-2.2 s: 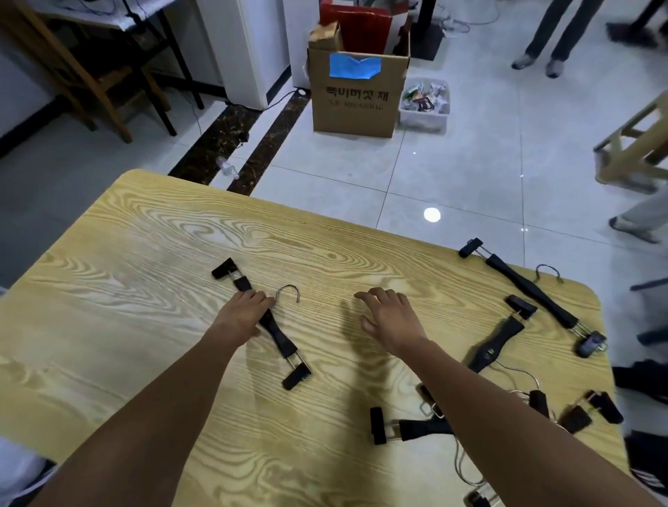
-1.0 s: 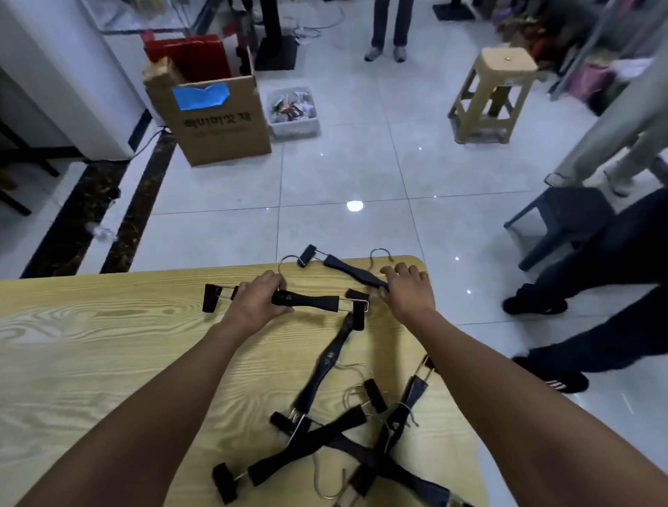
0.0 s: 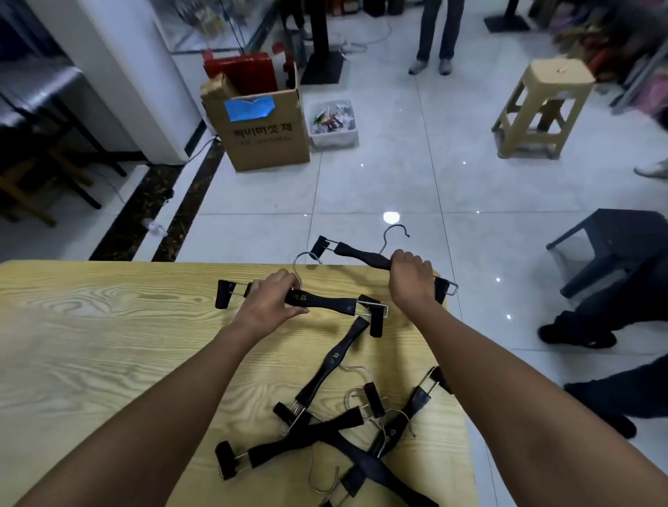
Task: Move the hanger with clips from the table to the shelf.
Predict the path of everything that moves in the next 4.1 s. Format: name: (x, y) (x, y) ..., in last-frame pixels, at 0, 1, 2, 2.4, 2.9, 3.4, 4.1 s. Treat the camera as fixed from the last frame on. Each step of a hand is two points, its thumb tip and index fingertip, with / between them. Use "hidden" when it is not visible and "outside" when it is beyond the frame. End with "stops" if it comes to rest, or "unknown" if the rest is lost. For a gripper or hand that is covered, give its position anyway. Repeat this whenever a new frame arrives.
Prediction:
black clip hanger: (300, 299) outside hidden hidden hidden hidden hidden
black clip hanger: (380, 261) outside hidden hidden hidden hidden hidden
left hand: (310, 307)/(300, 289) outside unknown
right hand: (403, 273)/(399, 262) outside unknown

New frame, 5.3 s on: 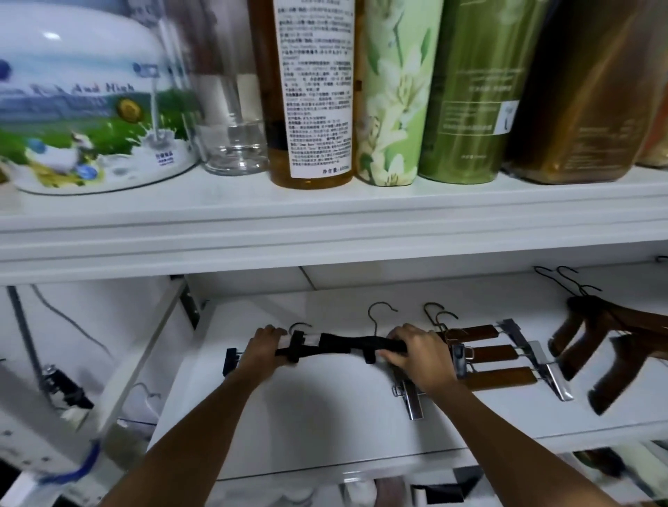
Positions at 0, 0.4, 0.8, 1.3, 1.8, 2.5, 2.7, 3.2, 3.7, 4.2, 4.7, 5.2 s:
black clip hanger: (371, 343) (302, 367) (297, 368) (297, 366) (301, 374) hidden hidden hidden hidden hidden hidden hidden
left hand: (293, 358)/(285, 334) (254, 333)/(256, 327) (281, 359)/(276, 340) (284, 357)/(280, 337) (403, 303)/(406, 271) outside outside unknown
right hand: (377, 348)/(389, 337) (305, 367)/(317, 353) (302, 370)/(314, 356) (305, 371)/(322, 336) (449, 313)/(453, 290) outside outside unknown

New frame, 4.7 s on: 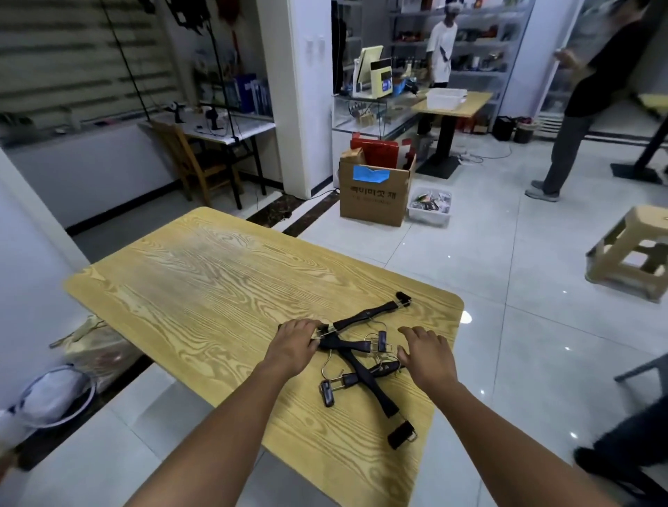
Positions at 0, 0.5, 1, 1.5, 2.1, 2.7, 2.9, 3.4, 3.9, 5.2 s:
black clip hanger: (332, 343) (332, 343) (332, 343) (332, 343) (332, 343) (332, 343) (317, 344) (314, 347) (323, 348) (327, 353)
black clip hanger: (362, 316) (362, 316) (362, 316) (361, 310) (334, 310) (330, 313) (326, 312) (317, 316) (317, 309) (312, 318)
left hand: (319, 334)/(320, 315) (350, 309)/(353, 297) (378, 304)/(377, 295) (372, 307)/(372, 294) (332, 301)/(352, 294) (336, 301)/(348, 305) (329, 299)/(343, 305) (320, 305)/(331, 310) (318, 297)/(328, 301) (309, 308)/(320, 307)
right hand: (399, 343)/(400, 324) (409, 320)/(409, 309) (413, 311)/(408, 304) (413, 315)/(408, 310) (384, 311)/(380, 306) (346, 322)/(347, 318) (328, 350)/(333, 338) (329, 338)/(327, 335) (333, 350)/(335, 337) (342, 341)/(335, 336)

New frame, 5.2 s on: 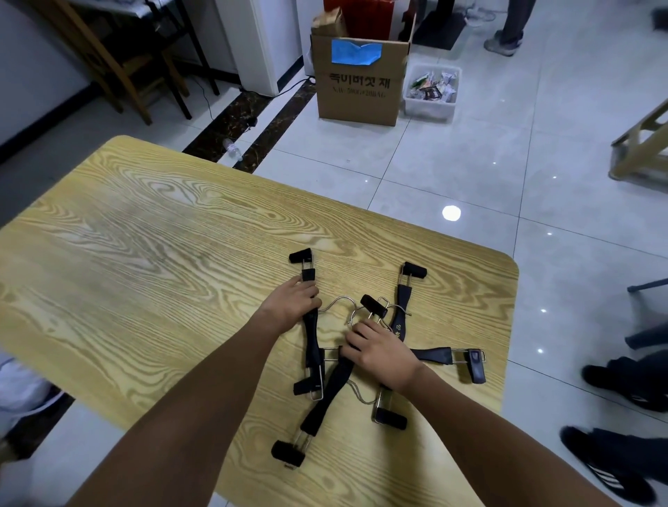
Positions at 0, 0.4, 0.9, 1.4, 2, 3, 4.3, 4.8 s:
black clip hanger: (339, 376) (324, 352) (330, 297) (309, 303) (262, 280) (272, 262) (20, 293) outside
black clip hanger: (310, 319) (310, 315) (306, 325) (306, 325) (306, 325) (316, 288) (172, 439) outside
left hand: (304, 305)/(318, 298) (300, 299)/(326, 288) (313, 320)/(311, 296) (290, 320)/(290, 299) (247, 298)/(241, 291) (257, 271)/(253, 259) outside unknown
right hand: (359, 356)/(348, 350) (352, 338)/(339, 328) (360, 303)/(355, 309) (322, 311)/(316, 301) (337, 351)/(323, 336) (337, 325)/(334, 310) (239, 414)/(248, 388) outside

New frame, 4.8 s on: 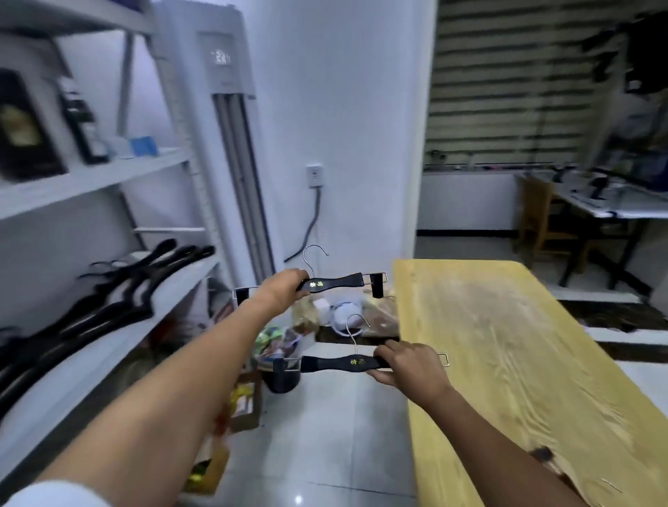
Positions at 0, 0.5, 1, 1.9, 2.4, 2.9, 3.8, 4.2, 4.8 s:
black clip hanger: (314, 284) (20, 399) outside hidden hidden hidden hidden hidden hidden
black clip hanger: (356, 363) (88, 459) outside hidden hidden hidden hidden hidden hidden
left hand: (307, 288)/(301, 283) (14, 409)/(12, 398) outside unknown
right hand: (371, 378)/(388, 368) (126, 457)/(146, 426) outside unknown

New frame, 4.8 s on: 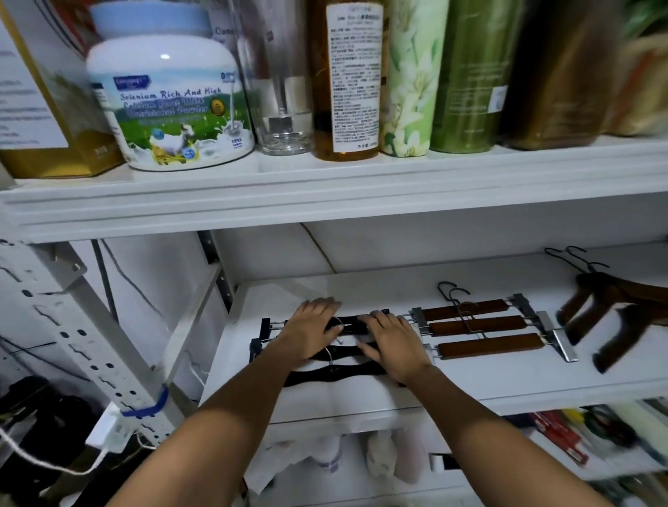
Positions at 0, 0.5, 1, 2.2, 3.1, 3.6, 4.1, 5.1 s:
left hand: (341, 323)/(339, 297) (491, 304)/(478, 276) outside unknown
right hand: (357, 338)/(359, 314) (527, 322)/(528, 294) outside unknown

